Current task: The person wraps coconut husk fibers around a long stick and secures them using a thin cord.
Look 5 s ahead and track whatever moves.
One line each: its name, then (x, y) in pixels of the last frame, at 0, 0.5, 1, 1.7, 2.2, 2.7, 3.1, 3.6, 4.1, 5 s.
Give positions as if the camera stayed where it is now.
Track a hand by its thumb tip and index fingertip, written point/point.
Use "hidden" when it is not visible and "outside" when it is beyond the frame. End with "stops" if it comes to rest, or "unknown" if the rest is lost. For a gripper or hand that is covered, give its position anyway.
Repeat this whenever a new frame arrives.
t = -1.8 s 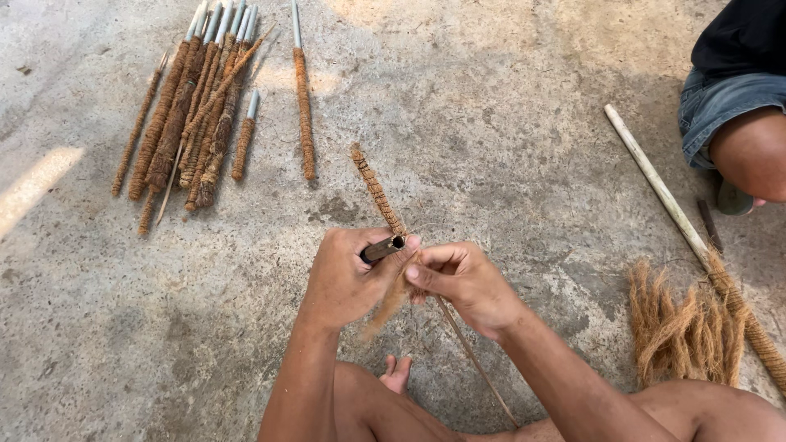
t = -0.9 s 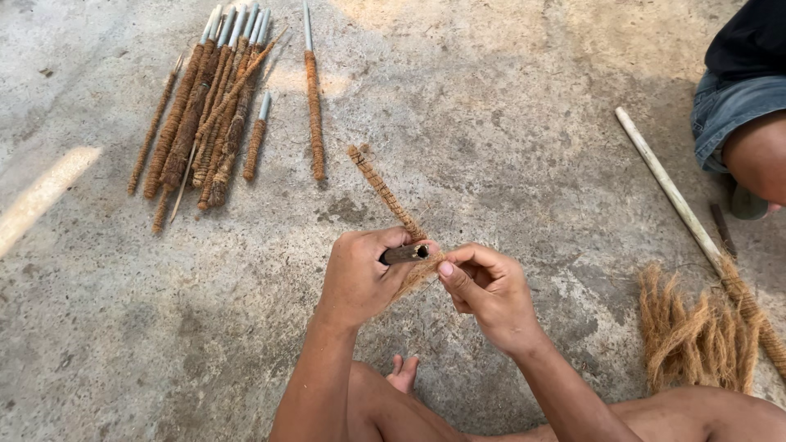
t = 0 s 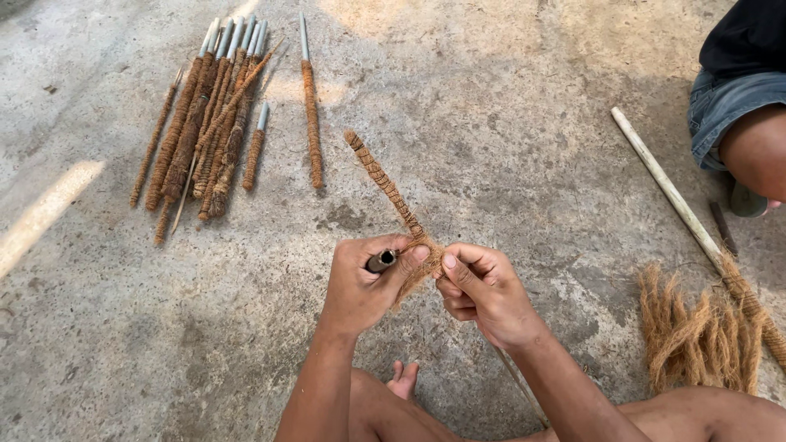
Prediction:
thin stick partly wrapped in coconut fiber: (437, 260) (443, 257) (461, 254) (448, 253) (439, 254) (411, 271) (361, 272) (423, 268) (453, 271) (457, 272)
dark metal thread snips: (381, 260) (388, 266) (387, 258) (385, 251) (377, 257) (344, 262) (348, 259) (353, 255) (403, 263) (411, 253)
short tuft of coconut fiber: (420, 268) (425, 254) (438, 272) (463, 281) (468, 265) (672, 273) hidden hidden hidden hidden
long tuft of coconut fiber: hidden hidden hidden hidden hidden hidden (756, 341) outside (569, 223) (468, 229)
left hand: (425, 254)/(421, 264) (434, 257)/(424, 256) (423, 240)/(394, 280) (432, 251)/(439, 237) (420, 247)/(410, 265) (392, 244)/(391, 237) (344, 235)/(353, 239) (403, 236)/(401, 228) (444, 250)/(446, 255) (452, 248)/(448, 269)
right hand: (448, 258)/(441, 278) (436, 256)/(428, 251) (460, 250)/(450, 251) (476, 249)/(452, 253) (476, 287)/(447, 223) (668, 278)/(643, 266) (744, 359)/(763, 369) outside (598, 232)/(569, 233) (470, 245)/(463, 253)

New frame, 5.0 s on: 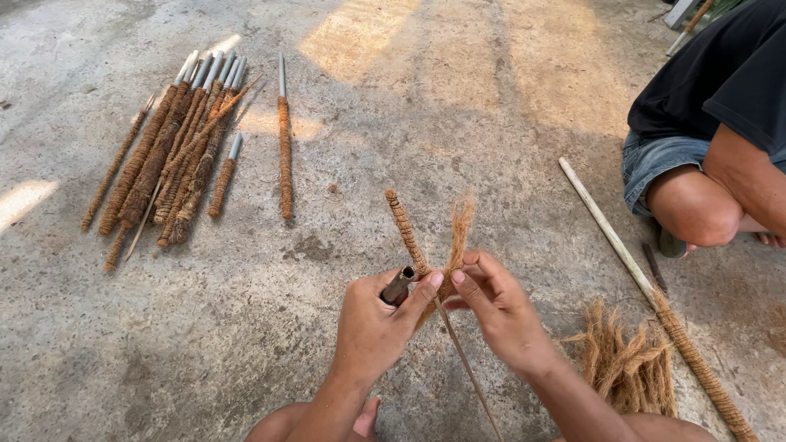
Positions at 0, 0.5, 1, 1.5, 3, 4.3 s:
thin stick partly wrapped in coconut fiber: (440, 304) (428, 299) (396, 313) (429, 305) (359, 298) (454, 359)
dark metal thread snips: (398, 285) (378, 298) (361, 283) (431, 280) (175, 352) hidden
long tuft of coconut fiber: (451, 264) (434, 284) (410, 292) (464, 261) (371, 277) (427, 324)
left hand: (437, 282)/(432, 302) (398, 298)/(384, 324) (390, 269)/(372, 288) (445, 260)/(421, 268) (210, 317)/(250, 337) (312, 378)/(318, 387)
right hand: (452, 280)/(444, 287) (431, 286)/(430, 290) (406, 301)/(406, 303) (463, 276)/(456, 277) (376, 292)/(378, 291) (432, 341)/(436, 325)

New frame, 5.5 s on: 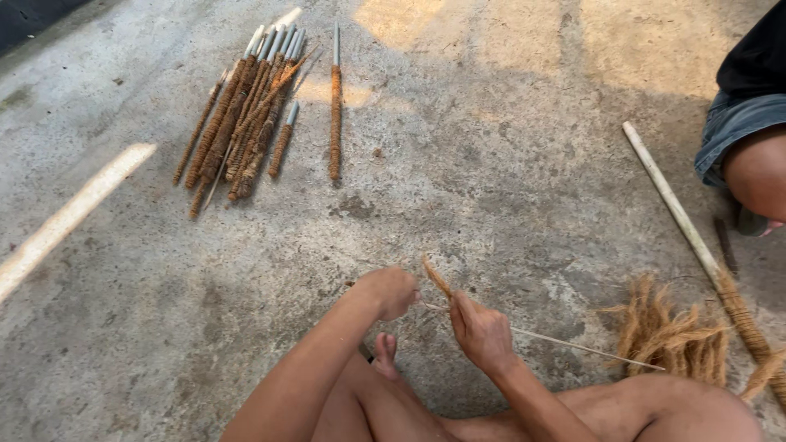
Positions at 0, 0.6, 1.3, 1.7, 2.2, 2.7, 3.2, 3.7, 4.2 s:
thin stick partly wrapped in coconut fiber: (513, 329) (482, 310) (473, 309) (485, 314) stops
long tuft of coconut fiber: (445, 287) (475, 292) (480, 292) (473, 288) (490, 276) (483, 268) (493, 271) (493, 273) (496, 284)
left hand: (419, 298)/(407, 301) (428, 289)/(428, 284) (425, 296)/(427, 278) (454, 277)/(452, 255) (485, 278)/(485, 276) (479, 264)/(478, 266) (490, 268)/(485, 264) (490, 266)/(486, 261) (491, 265)/(492, 266)
right hand: (451, 302)/(455, 294) (480, 283)/(482, 285) (485, 282)/(486, 284) (479, 280)/(477, 289) (495, 278)/(492, 283) (501, 277)/(502, 272) stops

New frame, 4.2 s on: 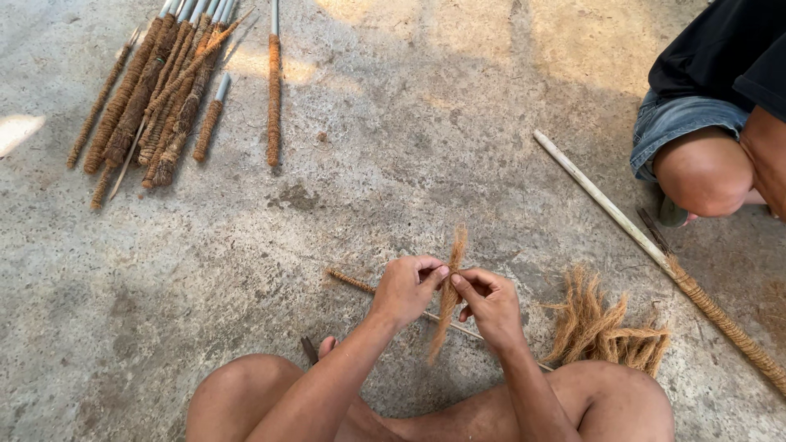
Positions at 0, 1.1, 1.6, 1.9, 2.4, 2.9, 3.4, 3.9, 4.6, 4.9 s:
long tuft of coconut fiber: (450, 290) (452, 282) (449, 269) (453, 269) (454, 268) (452, 264) (458, 272) (442, 286) (440, 294) (437, 293)
right hand: (454, 280)/(450, 280) (463, 274)/(457, 274) (448, 287)/(445, 285) (457, 281)/(449, 287) (449, 294)/(449, 287) (458, 282)/(453, 281) (457, 275)/(452, 284) (441, 285)/(439, 293) (450, 276)/(447, 280) (448, 281)/(446, 282)

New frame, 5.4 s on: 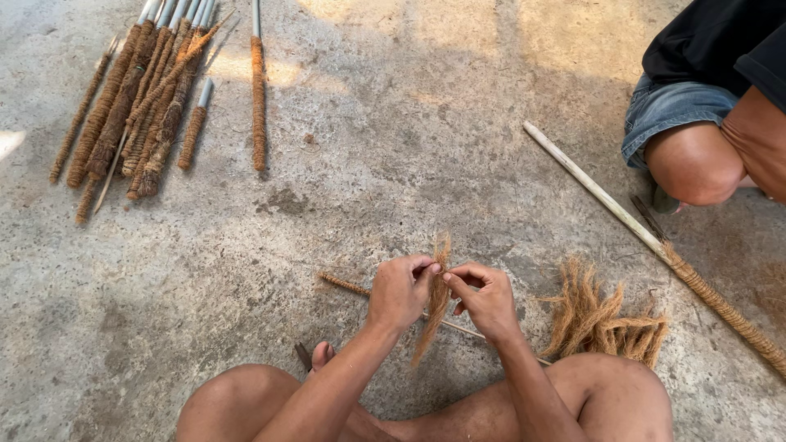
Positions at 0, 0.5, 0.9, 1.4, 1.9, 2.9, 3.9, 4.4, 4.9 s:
thin stick partly wrapped in coconut fiber: (435, 319) (435, 319) (435, 319) (435, 319) (435, 319) (421, 305) (406, 301) stops
long tuft of coconut fiber: (437, 300) (444, 296) (436, 292) (442, 295) (434, 302) (394, 291) (392, 290) (388, 296) (392, 302)
left hand: (437, 265)/(438, 267) (442, 272)/(442, 261) (438, 268)/(436, 266) (440, 270)/(438, 273) (444, 275)/(444, 273) (375, 270)/(375, 267) (382, 285)/(390, 282) (367, 286)/(379, 286) (372, 294)/(370, 283)
right hand: (446, 276)/(444, 276) (450, 270)/(445, 272) (451, 274)/(448, 276) (454, 273)/(452, 279) (450, 277)/(448, 284) (401, 306)/(404, 297) (397, 296)/(400, 297) (396, 300)/(399, 305) (399, 299)/(400, 303)

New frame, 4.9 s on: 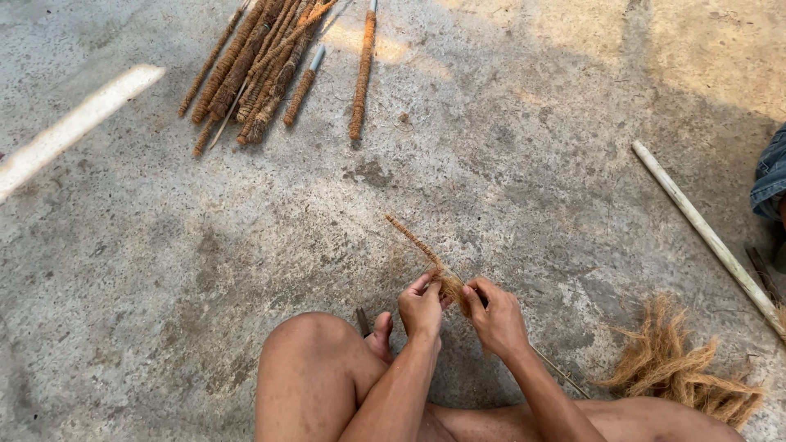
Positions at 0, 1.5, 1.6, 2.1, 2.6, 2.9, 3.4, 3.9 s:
long tuft of coconut fiber: (457, 292) (469, 308) (468, 308) stops
left hand: (438, 280)/(437, 269) (438, 272)/(450, 279) (441, 266)/(449, 281) (447, 286)/(439, 280) (427, 278)/(440, 280) (442, 284)/(431, 272) (442, 274)/(447, 264) (441, 280)/(446, 266)

